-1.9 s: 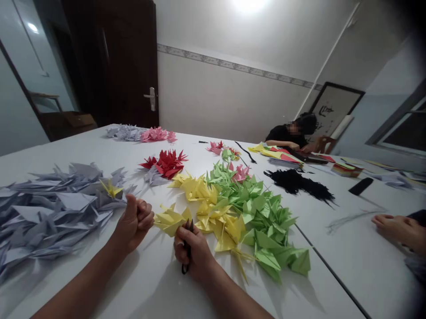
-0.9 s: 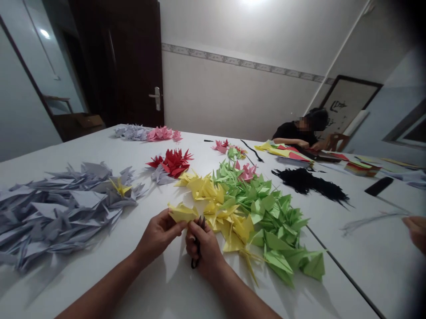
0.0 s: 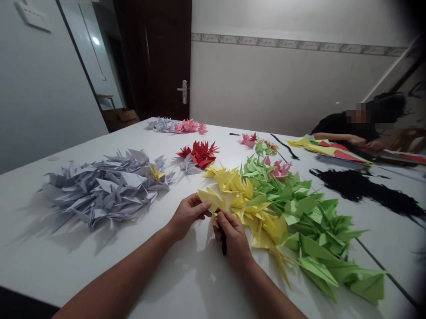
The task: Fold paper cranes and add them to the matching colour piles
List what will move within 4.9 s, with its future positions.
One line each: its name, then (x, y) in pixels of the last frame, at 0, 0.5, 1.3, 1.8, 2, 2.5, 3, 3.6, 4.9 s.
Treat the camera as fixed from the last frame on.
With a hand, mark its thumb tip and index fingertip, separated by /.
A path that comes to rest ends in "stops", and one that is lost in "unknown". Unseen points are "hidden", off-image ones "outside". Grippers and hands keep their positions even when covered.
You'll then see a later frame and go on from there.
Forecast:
yellow paper crane: (211, 199) (213, 201) (213, 198) (208, 198) (212, 204) (216, 208) (203, 193) (182, 178) (189, 189)
left hand: (213, 203)/(210, 203) (213, 203)/(210, 205) (211, 201)/(209, 202) (207, 202)/(204, 195) (206, 204)/(208, 198) (207, 212)/(215, 203) (202, 198)/(200, 186) (183, 182)/(178, 175) unknown
right hand: (218, 212)/(214, 218) (218, 211)/(216, 222) (218, 211)/(210, 216) (227, 206)/(221, 205) (227, 208)/(220, 207) (214, 210)/(211, 210) (220, 209)/(217, 212) (214, 214)/(212, 215) (213, 213)/(211, 217)

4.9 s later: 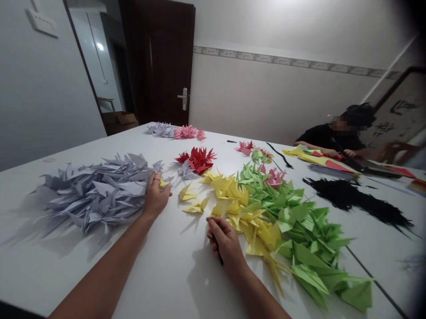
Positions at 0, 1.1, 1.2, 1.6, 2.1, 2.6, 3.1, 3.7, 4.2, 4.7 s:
black thread snips: (217, 246) (217, 247) (218, 242) (220, 242) (220, 241) (219, 239) (213, 237) (203, 257) (234, 221) (237, 217)
yellow paper crane: hidden (198, 193) (202, 194) (209, 209) (212, 217) (196, 193) (187, 194) (170, 216) stops
right hand: (209, 218)/(207, 223) (209, 218)/(208, 221) (211, 218)/(209, 219) (217, 218)/(216, 217) (215, 218)/(214, 219) (214, 217)/(213, 218) (206, 226)/(205, 225) (190, 267)/(182, 262) (222, 218)/(219, 215) (235, 216)/(232, 212)

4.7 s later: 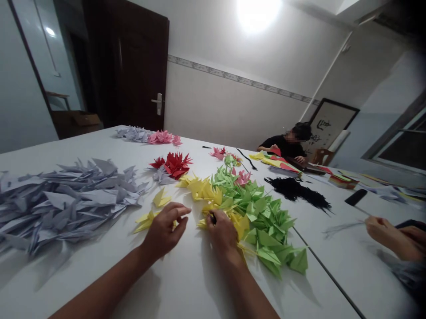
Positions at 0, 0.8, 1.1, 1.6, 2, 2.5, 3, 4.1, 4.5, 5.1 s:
black thread snips: (212, 217) (203, 230) (202, 229) (201, 227) (199, 226) (196, 229) (219, 217) (216, 222) (217, 225) (208, 229)
yellow paper crane: (209, 218) (190, 223) (190, 218) (188, 207) (187, 215) (189, 223) (171, 197) hidden hidden hidden
yellow paper crane: hidden hidden hidden hidden hidden hidden (207, 234) (206, 220) (200, 220) (190, 221)
left hand: (183, 218)/(190, 212) (189, 223)/(195, 211) (189, 218)/(190, 210) (185, 215)/(184, 204) (183, 217)/(187, 210) (187, 220)/(192, 217) (165, 203)/(169, 198) (186, 220)/(191, 211) (194, 229)/(195, 212) (193, 220)/(190, 210)
right hand: (210, 217)/(207, 213) (196, 223)/(192, 219) (199, 222)/(202, 222) (202, 219)/(196, 216) (195, 225)/(190, 221) (193, 227)/(188, 227) (209, 219)/(211, 214) (207, 219)/(206, 221) (204, 222)/(201, 220) (203, 223)/(200, 220)

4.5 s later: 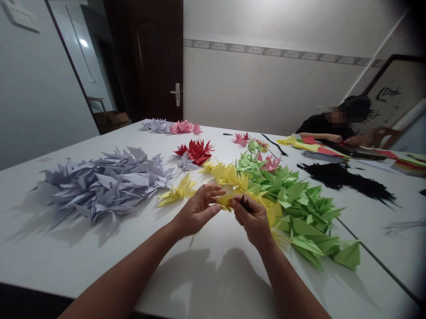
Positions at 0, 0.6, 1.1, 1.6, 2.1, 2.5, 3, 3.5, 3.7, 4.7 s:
black thread snips: (245, 205) (236, 208) (228, 211) (226, 212) (224, 214) (223, 214) (225, 213) (225, 214) (225, 215) (248, 202)
yellow paper crane: (227, 198) (217, 199) (213, 202) (212, 202) (212, 204) (211, 205) (212, 201) (213, 204) (213, 204) (197, 200)
left hand: (221, 206)/(221, 191) (220, 198)/(215, 189) (213, 197)/(213, 189) (211, 198)/(214, 192) (211, 199)/(214, 192) (212, 200)/(215, 193) (209, 197)/(214, 190) (209, 199)/(217, 192) (210, 199)/(218, 193) (195, 191)/(204, 187)
right hand: (231, 201)/(228, 200) (231, 202)/(226, 200) (221, 208)/(215, 207) (217, 210)/(213, 207) (215, 211)/(211, 211) (214, 213)/(210, 212) (215, 212)/(211, 211) (215, 212)/(213, 214) (217, 212)/(214, 217) (247, 199)/(245, 194)

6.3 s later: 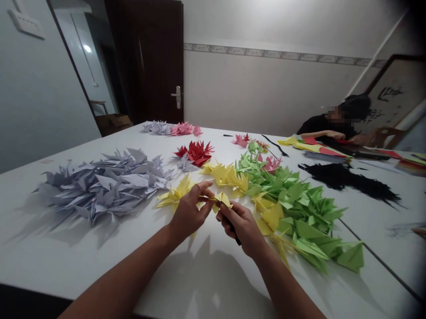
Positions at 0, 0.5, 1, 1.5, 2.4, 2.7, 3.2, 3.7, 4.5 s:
black thread snips: (231, 227) (232, 229) (262, 199) (274, 206) (252, 213) (237, 227) (235, 229) (239, 225) (233, 231)
yellow paper crane: (221, 201) (222, 202) (190, 186) hidden hidden hidden hidden hidden hidden
yellow paper crane: hidden hidden hidden (263, 208) (223, 193) (212, 185) (223, 191) (216, 189) (214, 194)
left hand: (212, 201)/(212, 185) (213, 202)/(215, 187) (189, 184)/(193, 179) (185, 188)/(196, 184) (217, 204)/(219, 198) (214, 196)/(211, 187) (217, 204)/(221, 194) (213, 195)/(211, 192) (215, 197)/(213, 197)
right hand: (221, 203)/(222, 213) (221, 203)/(222, 216) (251, 194)/(253, 191) (269, 208)/(268, 205) (248, 194)/(241, 193) (229, 206)/(221, 209) (225, 206)/(222, 214) (232, 204)/(225, 208) (219, 209)/(222, 222)

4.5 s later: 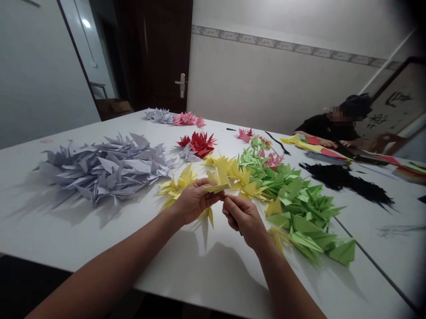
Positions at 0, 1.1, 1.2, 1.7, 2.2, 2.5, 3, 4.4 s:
black thread snips: (235, 220) (256, 195) (251, 196) (247, 207) (226, 200) (231, 202) (230, 201) (243, 209)
yellow paper crane: hidden (242, 186) (236, 185) (218, 181) (219, 178) (223, 183) (223, 183) (211, 175)
left hand: (218, 186)/(216, 186) (208, 183)/(213, 174) (216, 189)/(221, 177) (213, 190)/(218, 180) (212, 191)/(219, 182) (213, 192)/(221, 186) (214, 194)/(222, 187) (211, 176)/(212, 175)
right hand: (223, 198)/(224, 211) (245, 191)/(245, 191) (241, 193)/(241, 191) (245, 192)/(233, 191) (224, 199)/(219, 199) (222, 198)/(218, 201) (224, 199)/(219, 201) (239, 193)/(230, 191)

